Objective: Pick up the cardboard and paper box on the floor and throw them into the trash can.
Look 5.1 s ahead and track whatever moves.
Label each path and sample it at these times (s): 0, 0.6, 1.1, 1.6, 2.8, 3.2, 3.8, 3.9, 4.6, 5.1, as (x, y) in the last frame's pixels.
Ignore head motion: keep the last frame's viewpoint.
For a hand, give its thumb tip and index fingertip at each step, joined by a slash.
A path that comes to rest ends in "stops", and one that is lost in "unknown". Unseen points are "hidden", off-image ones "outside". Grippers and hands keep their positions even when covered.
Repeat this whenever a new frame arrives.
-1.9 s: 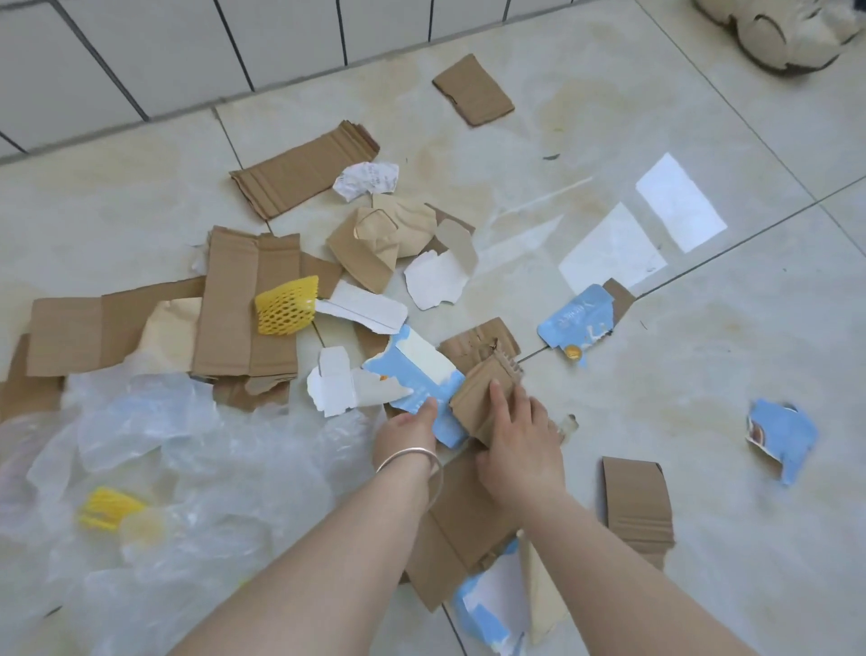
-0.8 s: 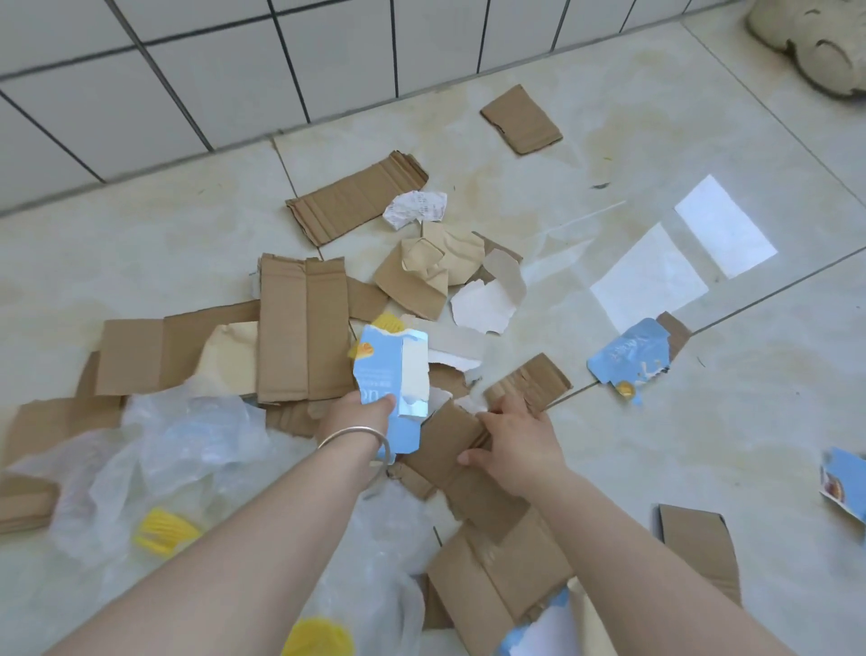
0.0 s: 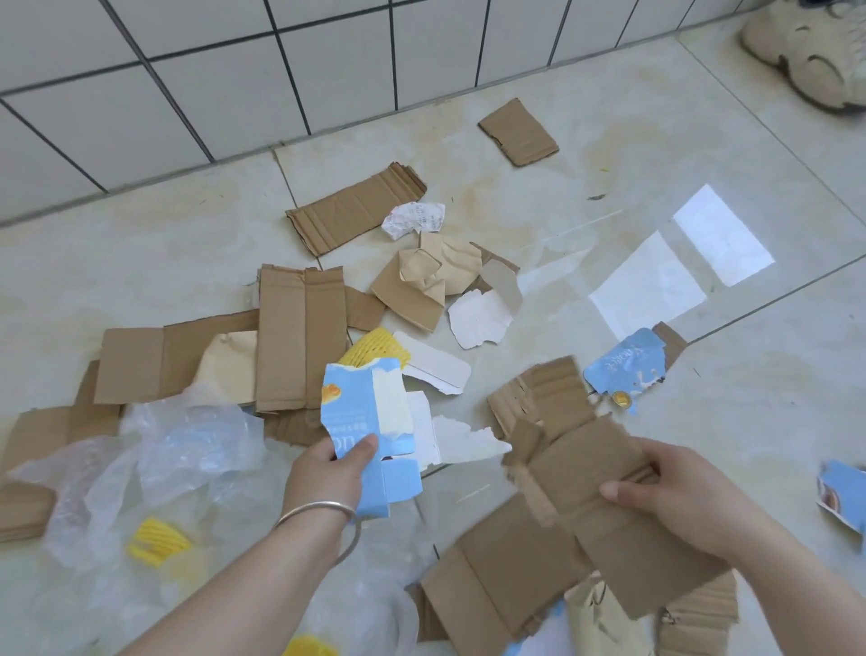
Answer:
blue carton piece with white panel: (369, 430) (435, 349) (451, 348) (229, 350) outside hidden hidden hidden hidden hidden
creased brown cardboard piece: (622, 511) (516, 402) (530, 425) (525, 337) hidden outside hidden hidden hidden hidden
short ribbed cardboard scrap: (541, 398) (561, 325) (593, 344) (569, 141) hidden hidden hidden hidden hidden hidden
jagged white carton scrap: (453, 438) (475, 307) (496, 288) hidden hidden hidden hidden hidden hidden hidden
white carton strip: (433, 363) (415, 350) (403, 342) hidden hidden hidden hidden hidden hidden hidden
notched cardboard piece: (47, 453) (47, 453) (47, 453) (47, 453) (47, 453) (47, 453) (47, 453) (47, 453) (65, 433) outside
wide folded cardboard piece: (302, 339) (302, 339) (302, 339) (302, 339) (302, 339) (302, 339) (302, 339) (302, 339) (305, 334) (300, 314)
yellow foam net: (375, 352) (380, 349) (400, 293) hidden hidden hidden (386, 333) stops
left hand: (373, 434)/(374, 439) (452, 374)/(439, 371) (463, 379)/(456, 385) (242, 400)/(233, 394) outside outside outside outside (69, 450)/(37, 453) outside
right hand: (594, 490)/(594, 470) (523, 384)/(532, 386) (543, 403)/(552, 401) (470, 309)/(543, 275) outside outside outside (142, 421)/(129, 419) (291, 376)/(363, 362) (312, 357)/(325, 352)

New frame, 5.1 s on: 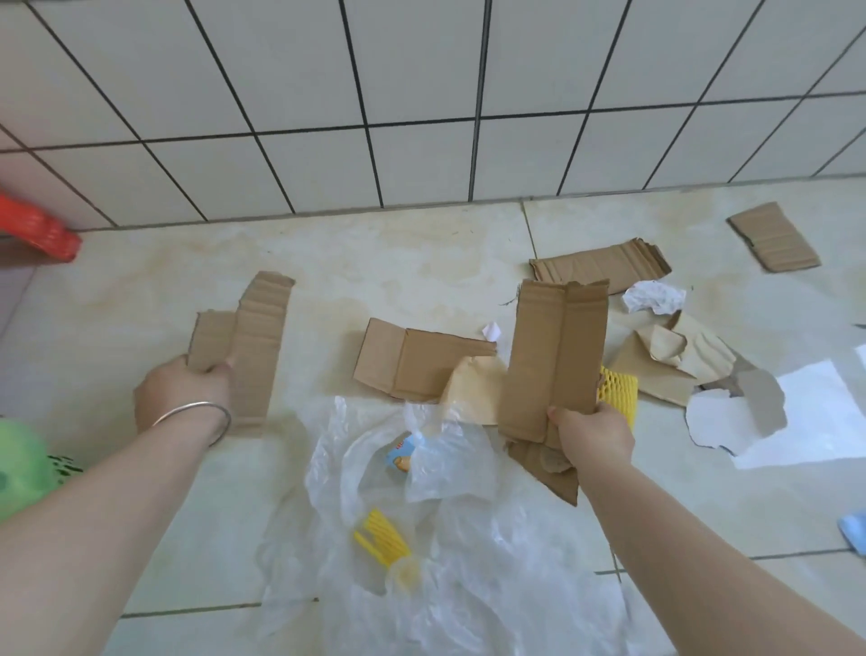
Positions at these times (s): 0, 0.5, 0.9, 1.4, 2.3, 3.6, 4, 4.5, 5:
notched cardboard piece: (246, 349) (396, 355) (376, 307) (505, 303) (534, 374) hidden hidden hidden outside
long cardboard piece with end flap: (419, 361) (454, 357) (429, 324) (570, 336) (587, 404) hidden hidden hidden outside
wide folded cardboard piece: (555, 363) (708, 377) (778, 401) (844, 354) (657, 292) hidden hidden outside outside
left hand: (232, 356)/(213, 367) (392, 352)/(370, 361) (363, 304)/(341, 317) (500, 300)/(482, 303) (516, 366)/(507, 363) unknown
right hand: (556, 407)/(564, 405) (683, 427)/(694, 419) (741, 448)/(757, 447) (801, 389)/(797, 391) (674, 324)/(680, 325) unknown

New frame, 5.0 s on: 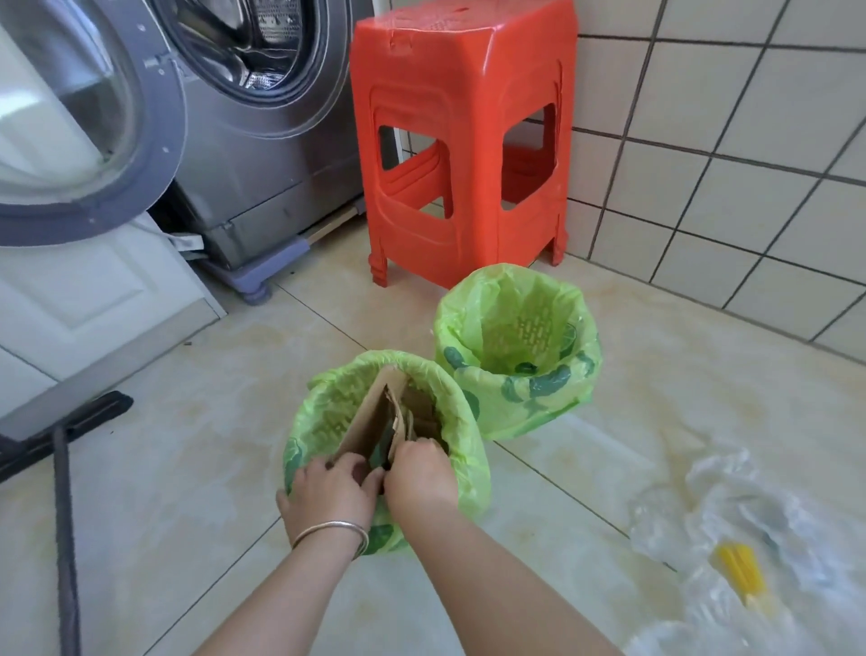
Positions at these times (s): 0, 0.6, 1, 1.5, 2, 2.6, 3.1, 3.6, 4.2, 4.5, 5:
left hand: (378, 464)/(366, 462) outside outside outside outside outside outside outside outside outside outside
right hand: (396, 460)/(404, 450) outside outside outside outside outside outside outside outside outside outside

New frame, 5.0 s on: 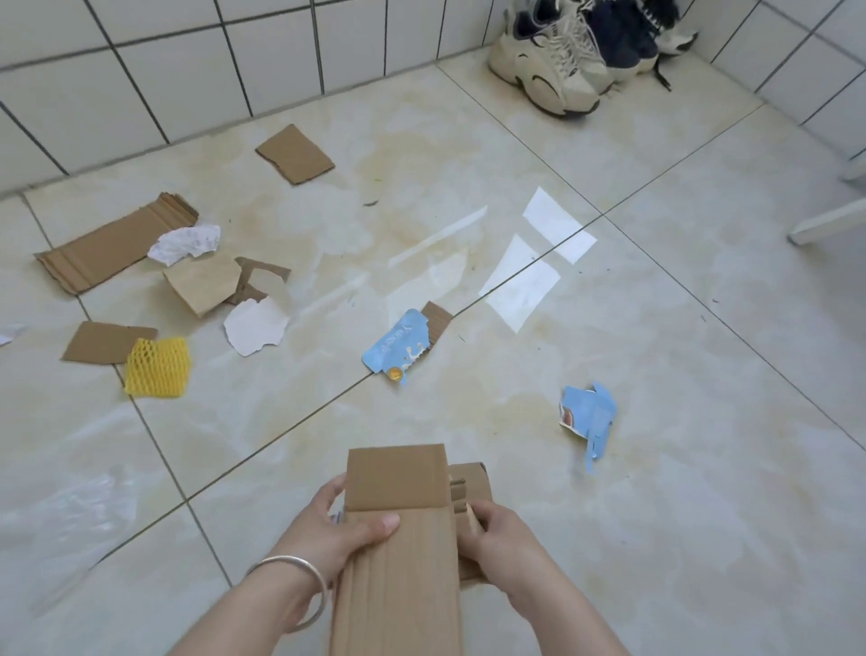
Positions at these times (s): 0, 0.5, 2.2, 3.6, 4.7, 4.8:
large flat cardboard panel: (398, 548) (395, 569) (246, 481) hidden hidden hidden
folded tan paper piece: (474, 518) (456, 517) (280, 419) hidden hidden hidden
curved ribbed cardboard piece: (472, 487) (469, 492) (393, 359) hidden hidden hidden
blue carton piece with brown flap: (402, 342) (402, 342) (407, 315) hidden hidden hidden
left hand: (414, 524)/(384, 487) (421, 540)/(416, 529) (249, 443)/(231, 469) unknown
right hand: (431, 538)/(429, 526) (410, 552)/(408, 514) (384, 331)/(423, 321) unknown

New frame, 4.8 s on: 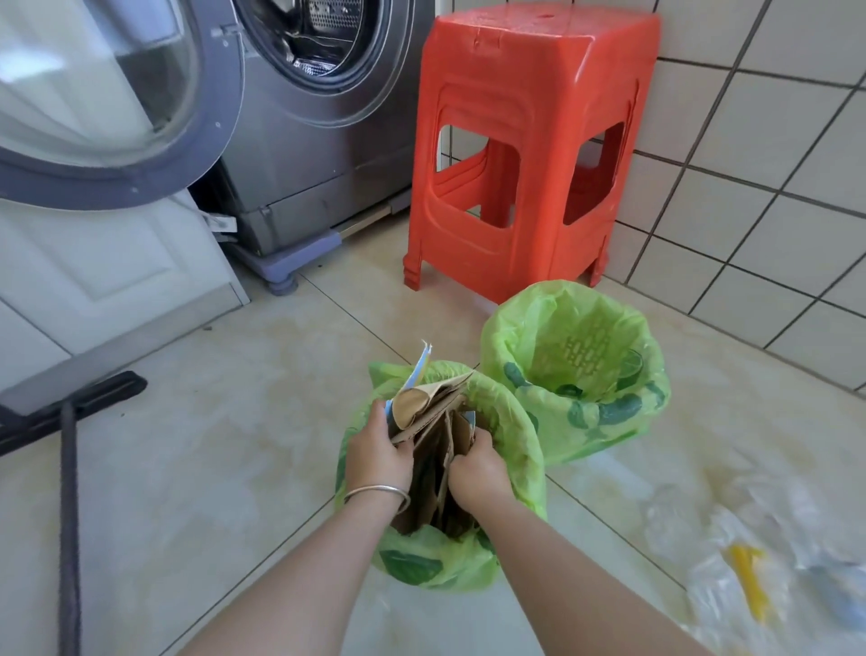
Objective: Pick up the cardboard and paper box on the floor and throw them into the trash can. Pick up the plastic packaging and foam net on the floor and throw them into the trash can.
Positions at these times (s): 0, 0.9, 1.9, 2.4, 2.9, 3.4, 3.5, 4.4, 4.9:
large flat cardboard panel: (422, 446) (422, 464) hidden hidden hidden hidden hidden hidden hidden
blue and orange carton scrap: (836, 592) (836, 592) (836, 592) (836, 592) (836, 592) (836, 592) outside outside outside
clear plastic packaging: (758, 561) (758, 561) (758, 561) (758, 561) (758, 561) (779, 623) (788, 633) outside outside
left hand: (405, 429)/(395, 411) (448, 433)/(409, 385) (824, 547)/(780, 467) (819, 601)/(818, 588) (800, 567)/(804, 569) (865, 592)/(848, 569) (849, 578)/(851, 591) outside outside
right hand: (458, 455)/(462, 434) (441, 442)/(435, 429) outside outside outside outside outside outside outside

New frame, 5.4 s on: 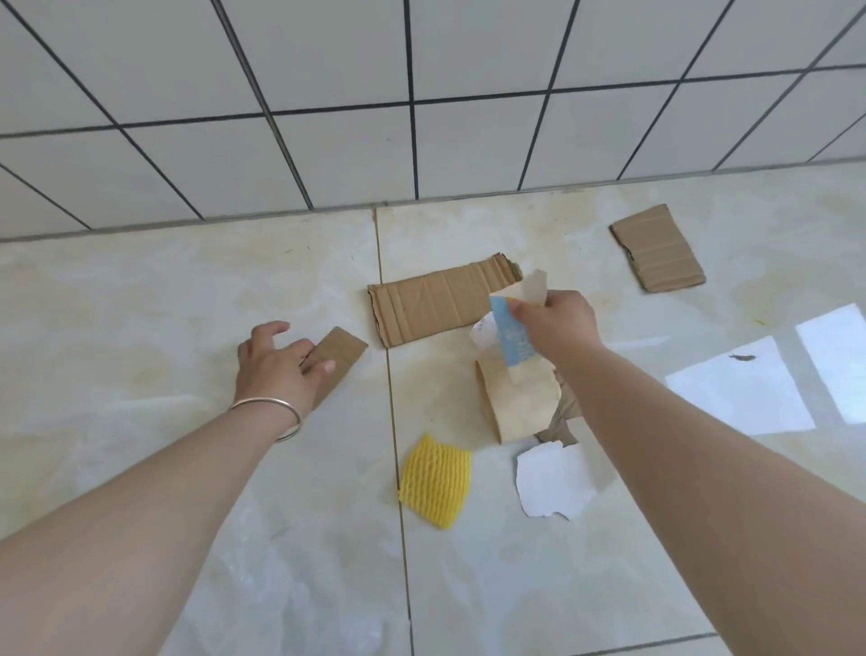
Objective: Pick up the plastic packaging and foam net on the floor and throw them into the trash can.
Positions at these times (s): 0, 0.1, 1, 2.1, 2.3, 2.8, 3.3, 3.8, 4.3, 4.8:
blue and orange carton scrap: (518, 322) (494, 324) (479, 368) (604, 359) (623, 469) (579, 542) (601, 574) (593, 522) (565, 471) (677, 241)
small cardboard rectangle: (332, 361) (337, 362) (342, 360) (438, 368) (531, 430) (536, 457) (428, 406) (383, 344) (466, 295) (464, 316)
crumpled white paper: (484, 330) (481, 337) hidden (573, 317) (591, 422) (574, 488) hidden hidden hidden hidden
tiny white paper scrap: (317, 353) (318, 351) (326, 331) hidden hidden hidden (399, 387) (356, 318) (447, 279) (463, 294)
curled tan paper piece: (517, 398) (517, 398) (517, 398) (517, 398) (517, 398) (521, 498) (440, 459) (377, 405) (460, 343) (449, 357)
white and grey carton scrap: (558, 479) (558, 479) (558, 479) (558, 479) (558, 479) (586, 507) (623, 530) (581, 474) (545, 448) (675, 206)
small corrugated cardboard square: (562, 417) (562, 417) (562, 417) (562, 417) (562, 417) (562, 417) (562, 417) (558, 441) (544, 431) hidden
torn square cardboard piece: (658, 249) (658, 249) (658, 249) (658, 249) (658, 249) (658, 249) (658, 249) (658, 249) (658, 249) (666, 272)
left hand: (328, 360)/(318, 360) (329, 365)/(322, 363) (344, 370)/(319, 342) (450, 356)/(441, 365) (535, 435)/(515, 421) (539, 462)/(519, 445) (431, 400)/(424, 395) (380, 334)/(370, 282) (469, 294)/(449, 304) (474, 310)/(459, 302)
right hand: (515, 298)/(516, 316) (488, 302)/(494, 312) (488, 358)/(495, 351) (595, 344)/(604, 316) (615, 456)/(619, 431) (580, 524)/(627, 495) (594, 551)/(610, 560) (599, 487)/(605, 471) (563, 446)/(565, 405) (673, 224)/(679, 239)

